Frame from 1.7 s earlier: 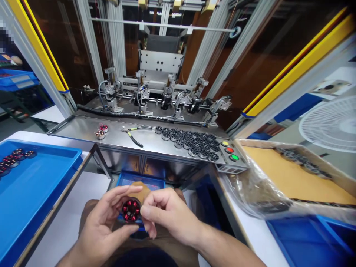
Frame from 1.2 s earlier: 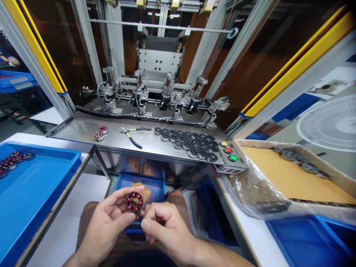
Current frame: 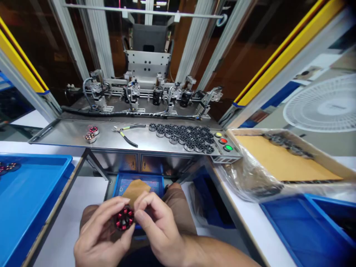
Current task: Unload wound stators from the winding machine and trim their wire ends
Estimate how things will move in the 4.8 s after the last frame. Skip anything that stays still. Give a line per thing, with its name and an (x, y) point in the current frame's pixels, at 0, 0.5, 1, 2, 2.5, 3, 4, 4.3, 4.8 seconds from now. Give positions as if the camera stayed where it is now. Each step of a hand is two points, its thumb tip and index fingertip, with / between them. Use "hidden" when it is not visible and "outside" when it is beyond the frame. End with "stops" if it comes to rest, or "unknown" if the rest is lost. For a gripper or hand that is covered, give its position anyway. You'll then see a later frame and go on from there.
stator with red windings: (124, 218) (125, 219) (122, 218) (123, 228) (126, 241) (131, 234) (132, 218) (130, 213) (131, 229)
left hand: (130, 220)/(125, 207) (130, 221)/(126, 207) (128, 221)/(122, 204) (128, 226)/(127, 212) (136, 256)/(137, 217) (146, 245)/(134, 214) (123, 226)/(135, 207) (112, 235)/(124, 207) (117, 238)/(140, 223)
right hand: (137, 212)/(139, 217) (136, 203)/(139, 209) (138, 218)/(141, 226) (142, 237)/(136, 243) outside/(129, 249) (151, 252)/(145, 246) (147, 223)/(144, 228) (147, 209)/(143, 223) (144, 234)/(140, 233)

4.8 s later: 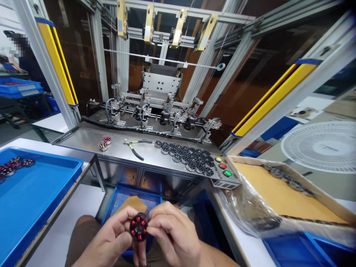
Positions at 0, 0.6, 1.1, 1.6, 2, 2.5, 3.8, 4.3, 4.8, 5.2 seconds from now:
stator with red windings: (139, 227) (140, 228) (139, 226) (141, 232) (145, 228) (142, 220) (137, 209) (141, 210) (147, 219) (146, 209)
left hand: (128, 232)/(144, 227) (139, 239)/(132, 218) (140, 239)/(135, 216) (130, 235)/(146, 224) (141, 237)/(145, 216) (138, 240)/(133, 215) (129, 221)/(132, 198) (135, 212)/(143, 204) (141, 205)/(156, 223) (141, 226)/(138, 197)
right hand: (152, 229)/(147, 231) (149, 212)/(151, 229) (145, 211)/(147, 228) (154, 237)/(150, 236) (158, 248)/(157, 209) (153, 221)/(150, 224) (149, 205)/(147, 215) (154, 206)/(151, 214) (156, 203)/(153, 211) (155, 199)/(153, 207)

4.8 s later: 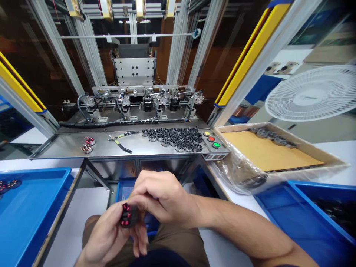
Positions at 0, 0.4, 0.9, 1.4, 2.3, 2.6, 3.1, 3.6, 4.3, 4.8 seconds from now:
stator with red windings: (128, 216) (127, 207) (121, 198) (124, 211) (129, 211) (129, 213) (130, 224) (121, 225) (94, 212) (93, 212)
wire cutters with green and black handles: (120, 139) (120, 139) (120, 139) (120, 139) (120, 139) (120, 139) (120, 139) (120, 139) (121, 146) (139, 190)
left hand: (125, 203)/(144, 214) (125, 224)/(121, 195) (123, 211)/(116, 201) (125, 227)/(115, 209) (130, 220)/(127, 203) (129, 220)/(127, 205) (128, 232)/(133, 215) (121, 234)/(123, 220) (97, 219)/(93, 204) (97, 218)/(90, 202)
right hand: (130, 200)/(133, 207) (131, 195)/(133, 203) (124, 208)/(133, 226) (134, 213)/(119, 213) (138, 211)/(142, 220) (147, 202)/(154, 212) (140, 203)/(149, 209) (136, 223)/(141, 226) (123, 154)/(122, 144) (144, 202)/(132, 194)

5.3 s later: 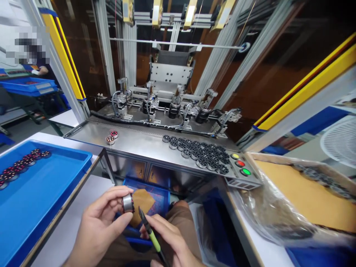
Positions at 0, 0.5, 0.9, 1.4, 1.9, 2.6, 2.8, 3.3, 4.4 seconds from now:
stator with red windings: (128, 204) (128, 205) (125, 207) (124, 209) (125, 211) (128, 212) (129, 213) (130, 205) (127, 209)
wire cutters with green and black handles: (151, 234) (148, 233) (148, 237) (146, 236) (147, 234) (152, 217) (151, 212) (161, 215) (145, 232)
left hand: (130, 212)/(127, 195) (129, 212)/(127, 196) (121, 211)/(122, 204) (123, 215)/(125, 207) (122, 217)/(125, 209) (124, 218)/(126, 213) (126, 220)/(127, 209) (125, 208)/(134, 198) (119, 215)/(123, 203)
right hand: (152, 266)/(144, 218) (153, 251)/(143, 219) (151, 262)/(143, 219) (151, 262)/(142, 220) (152, 253)/(142, 221) (150, 240)/(143, 207) (150, 241)/(143, 203) (156, 253)/(149, 205) outside/(140, 225)

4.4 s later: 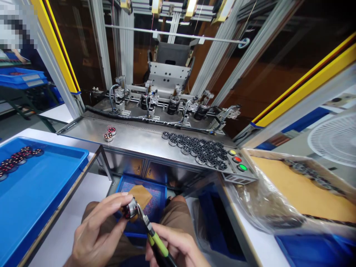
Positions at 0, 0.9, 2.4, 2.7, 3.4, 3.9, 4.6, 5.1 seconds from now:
stator with red windings: (130, 208) (129, 204) (69, 224) (36, 233) (32, 191) (28, 164) hidden hidden
wire cutters with green and black handles: (152, 234) (157, 224) (142, 139) (142, 139) (142, 138) (141, 137) stops
left hand: (121, 215)/(126, 203) (121, 209)/(131, 203) (63, 239)/(66, 201) (39, 238)/outside (41, 192)/(28, 183) (36, 160)/(30, 158) (81, 138)/(78, 134) (108, 139)/(100, 127)
right hand: outside/(143, 225) (162, 261)/(148, 213) (142, 142)/(142, 137) (142, 143)/(142, 138) (141, 143)/(142, 138) (141, 141)/(141, 136) (137, 135)/(140, 133) (138, 139)/(140, 135)

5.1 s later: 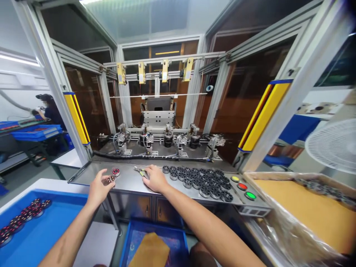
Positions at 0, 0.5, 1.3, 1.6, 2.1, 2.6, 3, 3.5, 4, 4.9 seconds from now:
stator with copper windings: (110, 179) (115, 225) outside (143, 259) outside (151, 265) outside outside outside outside
left hand: (115, 181)/(108, 170) (115, 234)/(99, 215) outside/(134, 251) outside/(132, 238) outside/(140, 239) outside/(140, 244) outside/(147, 254) outside/(148, 258) outside/(145, 261) outside/(141, 258)
right hand: (142, 177)/(144, 173) (135, 202)/(135, 199) outside outside outside outside (164, 266)/outside outside (161, 265)/outside outside

